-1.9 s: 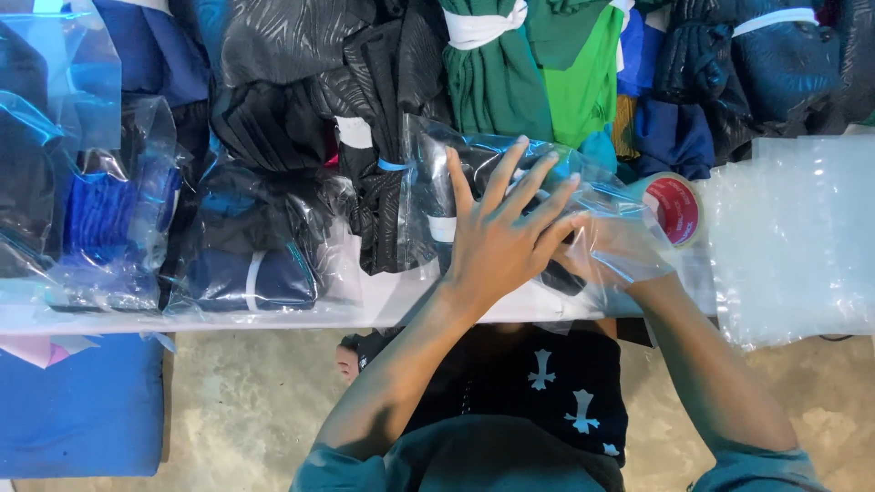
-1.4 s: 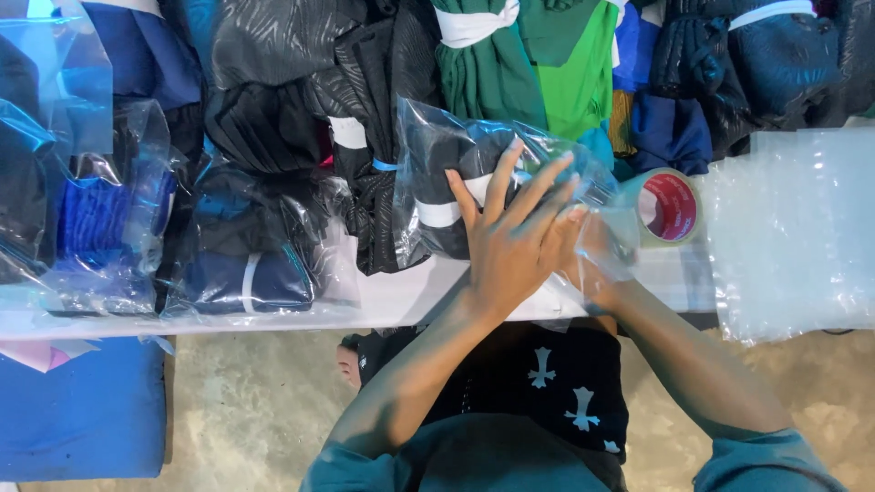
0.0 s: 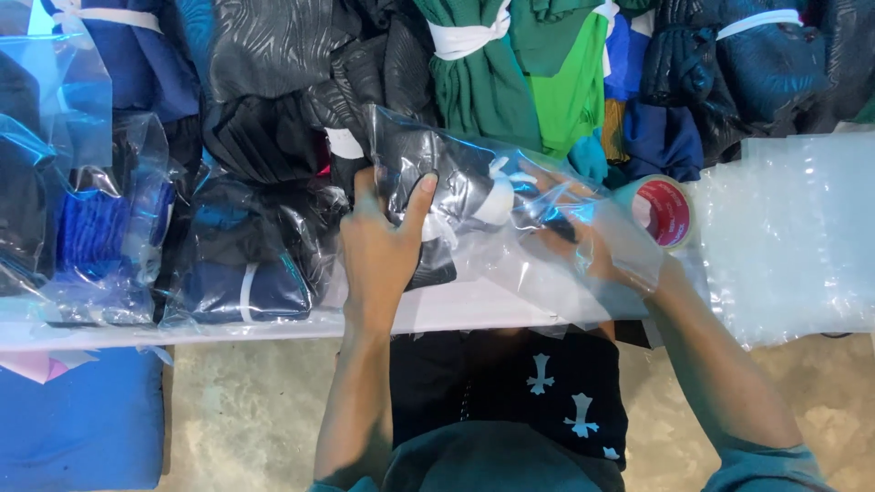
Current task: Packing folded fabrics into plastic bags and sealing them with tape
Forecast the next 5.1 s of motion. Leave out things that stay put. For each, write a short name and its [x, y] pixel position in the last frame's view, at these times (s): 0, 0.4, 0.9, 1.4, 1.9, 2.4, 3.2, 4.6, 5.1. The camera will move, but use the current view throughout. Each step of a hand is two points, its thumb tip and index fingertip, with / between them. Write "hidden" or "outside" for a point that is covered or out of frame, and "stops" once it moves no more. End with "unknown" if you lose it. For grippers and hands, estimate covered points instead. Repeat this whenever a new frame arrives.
clear plastic bag: [509, 216] [508, 219] [510, 235] [512, 235] [515, 235] [524, 240] [534, 244] stops
black fabric bundle with white band: [431, 249] [440, 257] [445, 265] [450, 273] [448, 276] stops
black fabric bundle with white knot: [479, 189] [481, 189] [490, 193] [489, 193] [490, 198] [491, 201] [512, 232] [505, 224] [511, 230]
left hand: [438, 176]/[393, 175] [442, 185]/[372, 140] [509, 203]/[488, 152] [514, 212]/[486, 159] [517, 223]/[486, 150] [509, 225]/[485, 157] [504, 227]/[476, 140] [514, 234]/[484, 146] [514, 243]/[484, 144]
right hand: [539, 236]/[525, 189] [548, 223]/[529, 175] [545, 210]/[527, 221] [523, 226]/[526, 174] [526, 249]/[526, 174] [509, 286]/[520, 177] [534, 247]/[526, 220] [543, 262]/[544, 249] [540, 277]/[536, 221]

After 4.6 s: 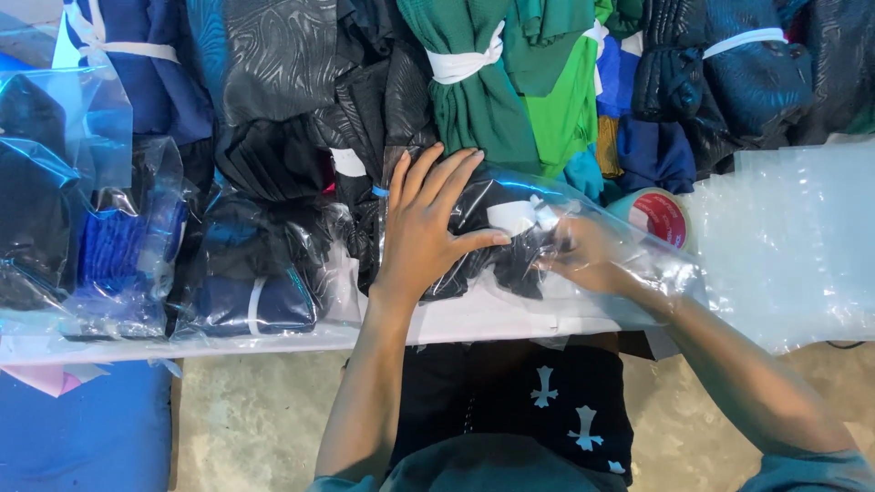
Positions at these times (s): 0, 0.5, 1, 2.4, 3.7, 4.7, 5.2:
clear plastic bag: [533, 246] [532, 246] [527, 250] [503, 255] [534, 261] [529, 162] [491, 144]
black fabric bundle with white band: [443, 280] [446, 281] [447, 288] [403, 246] [441, 289] [462, 288] [473, 279]
black fabric bundle with white knot: [506, 230] [512, 235] [503, 237] [485, 223] [502, 257] [482, 220] [469, 226]
left hand: [514, 238]/[483, 155] [514, 247]/[484, 153] [524, 256]/[492, 161] [560, 250]/[517, 183] [525, 233]/[500, 189] [448, 184]/[436, 194] [414, 190]/[411, 209]
right hand: [544, 267]/[545, 254] [541, 281]/[536, 227] [530, 256]/[517, 219] [516, 281]/[519, 275] [514, 264]/[502, 221] [566, 198]/[617, 150] [509, 220]/[584, 158]

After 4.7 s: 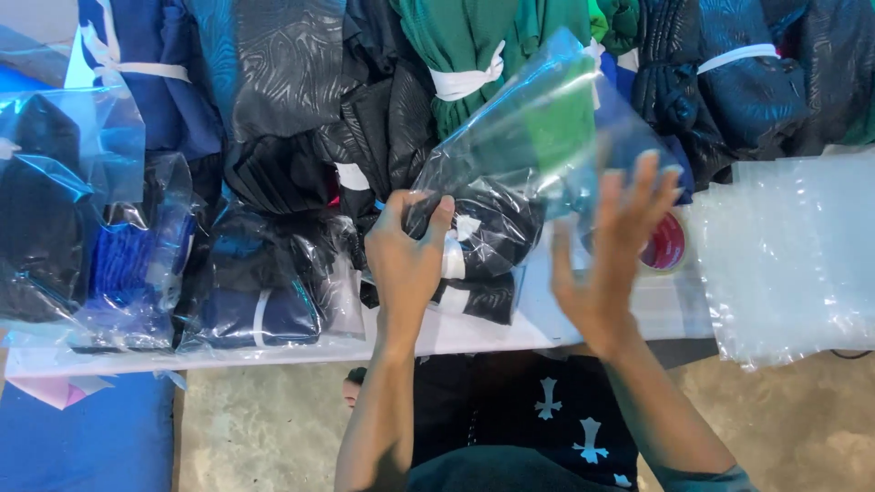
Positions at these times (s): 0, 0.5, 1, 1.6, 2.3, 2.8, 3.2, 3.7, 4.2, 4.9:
clear plastic bag: [526, 178] [490, 160] [490, 183] [481, 184] [491, 190] [494, 192] [496, 192] [493, 196] [494, 196] [487, 266]
black fabric bundle with white band: [462, 298] [473, 289] [480, 309] [485, 314] [494, 321] stops
black fabric bundle with white knot: [481, 232] [469, 238] [472, 255] [478, 255] [486, 265] [487, 263] [491, 259] [490, 259] [488, 261] [487, 266]
left hand: [449, 198]/[437, 208] [416, 204]/[413, 222] [457, 163]/[436, 157] [437, 132]/[425, 151] [434, 158]/[427, 170] [439, 156]/[423, 168] [435, 173]/[426, 175] [428, 189]/[435, 186] [415, 203]/[420, 179] [423, 209]/[413, 181]
right hand: [563, 211]/[608, 167] [508, 233]/[579, 173] [520, 251]/[515, 217] [529, 256]/[533, 215] [556, 217]/[542, 254] [559, 193]/[542, 184] [558, 186]/[550, 174] [565, 183]/[554, 177] [562, 191]/[556, 170] [559, 200]/[564, 227]

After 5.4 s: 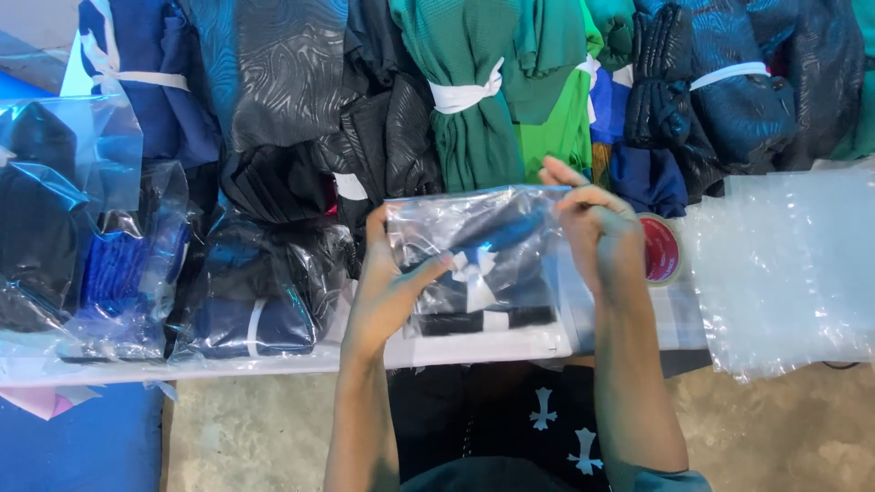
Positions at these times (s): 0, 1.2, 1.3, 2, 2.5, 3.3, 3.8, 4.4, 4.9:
clear plastic bag: [481, 271] [467, 251] [474, 243] [484, 244] [493, 249] [498, 228] [480, 239] [527, 261] [509, 266]
black fabric bundle with white band: [489, 321] [460, 308] [461, 294] [461, 295] [473, 280] [454, 251] [452, 264] [532, 270] [519, 276]
black fabric bundle with white knot: [483, 268] [471, 251] [481, 239] [491, 240] [503, 259] [518, 256] [515, 262] [525, 251] [495, 251]
roll of clear tape with red core: [652, 250] [652, 250] [652, 250] [652, 250] [652, 250] [652, 250] [652, 250] [713, 230] [699, 239]
left hand: [446, 258]/[401, 207] [458, 255]/[408, 199] [467, 254]/[408, 193] [495, 267]/[419, 204] [439, 250]/[449, 214] [477, 257]/[446, 237] [472, 260]/[420, 225] [620, 275]/[641, 264] [607, 287]/[620, 262]
right hand: [575, 220]/[563, 213] [478, 310]/[489, 263] [486, 297]/[494, 259] [478, 309]/[486, 250] [502, 307]/[530, 248] [545, 223]/[532, 215] [525, 247]/[524, 210] [620, 283]/[672, 241] [614, 297]/[644, 243]

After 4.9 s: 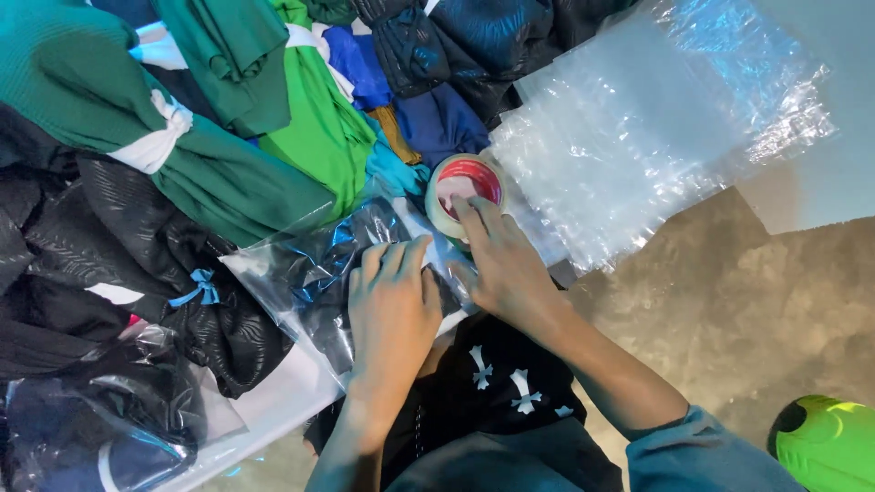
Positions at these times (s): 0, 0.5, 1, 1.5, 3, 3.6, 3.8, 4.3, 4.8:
clear plastic bag: [342, 284] [336, 285] [357, 336] stops
black fabric bundle with white knot: [376, 243] [372, 243] [413, 301] stops
roll of clear tape with red core: [465, 193] [465, 193] [447, 182] [158, 301] [202, 309] [196, 308] [196, 305] [203, 301] [209, 296]
red and green thread snips: [465, 245] [476, 242] [422, 223] hidden [329, 243] [337, 247] [334, 247] [335, 249] [335, 240]
left hand: [427, 269]/[429, 238] [426, 228]/[413, 222] [362, 253]/[365, 241] [91, 466]/[119, 336] [224, 309]/[255, 336] [210, 325]/[235, 329] [229, 330]/[235, 323] [240, 317]/[251, 319] [256, 326]/[258, 306]
right hand: [457, 264]/[455, 199] [458, 241]/[468, 222] [454, 241]/[462, 204] [238, 326]/[220, 338] [273, 270]/[266, 269] [273, 270]/[270, 271] [268, 268]/[263, 270] [269, 272]/[269, 274] [271, 265]/[269, 266]

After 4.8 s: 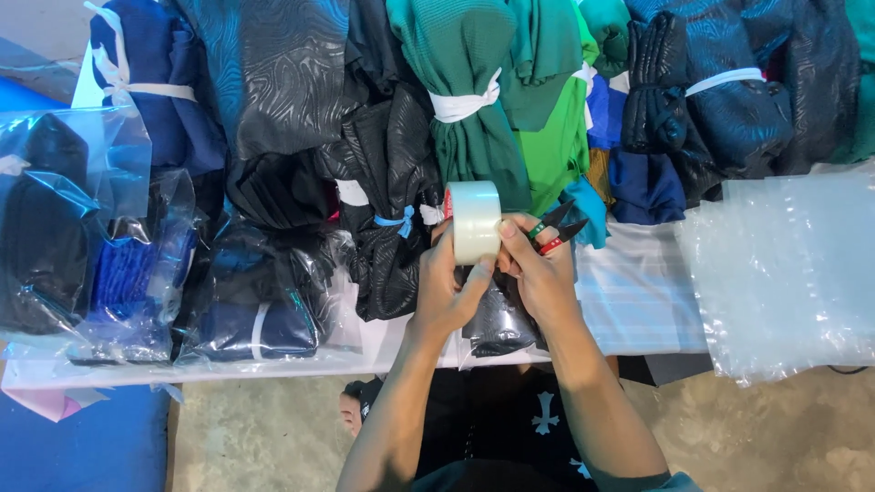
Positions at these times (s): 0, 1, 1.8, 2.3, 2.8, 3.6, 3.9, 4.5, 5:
left hand: [490, 261]/[485, 248] [493, 244]/[480, 237] [470, 242]/[480, 225] [472, 231]/[481, 242] [470, 239]/[484, 231] [480, 240]/[490, 254] [481, 246]/[483, 259] [479, 249]/[481, 259] [484, 258]/[486, 260]

